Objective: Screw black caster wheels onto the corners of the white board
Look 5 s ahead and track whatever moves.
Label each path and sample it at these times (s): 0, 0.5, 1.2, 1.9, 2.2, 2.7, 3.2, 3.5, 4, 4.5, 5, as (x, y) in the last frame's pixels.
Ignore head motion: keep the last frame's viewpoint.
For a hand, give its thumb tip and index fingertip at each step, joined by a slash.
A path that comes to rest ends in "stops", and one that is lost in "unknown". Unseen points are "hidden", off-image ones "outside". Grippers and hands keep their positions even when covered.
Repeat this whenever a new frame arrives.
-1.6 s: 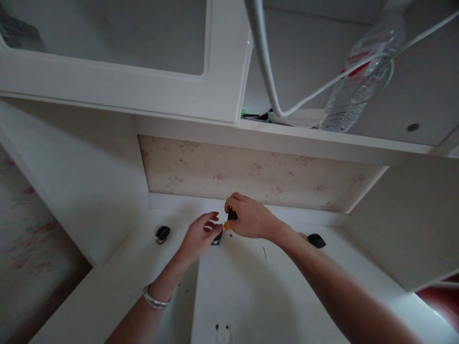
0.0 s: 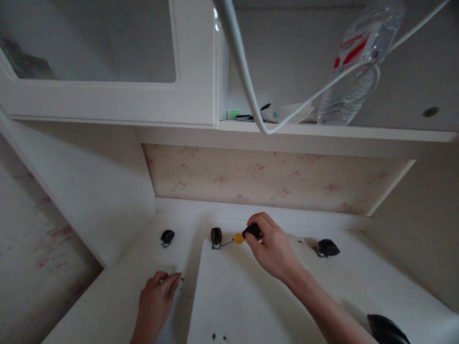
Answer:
black and yellow screwdriver: (242, 236) (230, 233) (222, 229) (211, 225) (206, 225) (209, 220) (210, 222) (208, 221) (211, 230) stops
left hand: (176, 280)/(181, 277) (184, 284)/(190, 277) (199, 284)/(198, 274) (193, 261)/(196, 255) (207, 230)/(213, 223) (211, 228)/(216, 220) (214, 228)/(219, 223) (215, 229)/(214, 223) (219, 236)/(217, 228) (217, 232)/(216, 224) (220, 232)/(218, 224)
right hand: (253, 233)/(248, 230) (238, 230)/(234, 227) (228, 224)/(224, 222) (209, 208)/(211, 209) (204, 215)/(199, 212) (207, 215)/(207, 210) (204, 213)/(213, 210) (199, 213)/(216, 207) (199, 215)/(215, 209) (205, 214)/(212, 207) (205, 214)/(210, 207)

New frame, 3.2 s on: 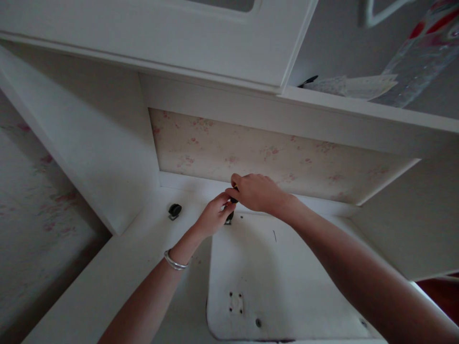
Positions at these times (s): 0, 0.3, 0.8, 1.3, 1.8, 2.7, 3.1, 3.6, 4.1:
black and yellow screwdriver: (232, 198) (230, 197) (232, 206) (233, 203) (233, 202) (232, 201) (232, 204) (241, 208) (239, 213)
left hand: (235, 204)/(239, 199) (235, 205)/(233, 199) (239, 212)/(236, 204) (236, 208)/(235, 201) (240, 208)/(237, 201) (236, 204)/(233, 196) (239, 209)/(233, 197) (222, 229)/(226, 223) (216, 230)/(219, 231)
right hand: (230, 188)/(235, 186) (226, 188)/(238, 184) (226, 190)/(237, 185) (230, 190)/(234, 183) (231, 190)/(233, 184) (230, 187)/(233, 182) (229, 189)/(232, 186) (247, 193)/(245, 195) (245, 198)/(244, 200)

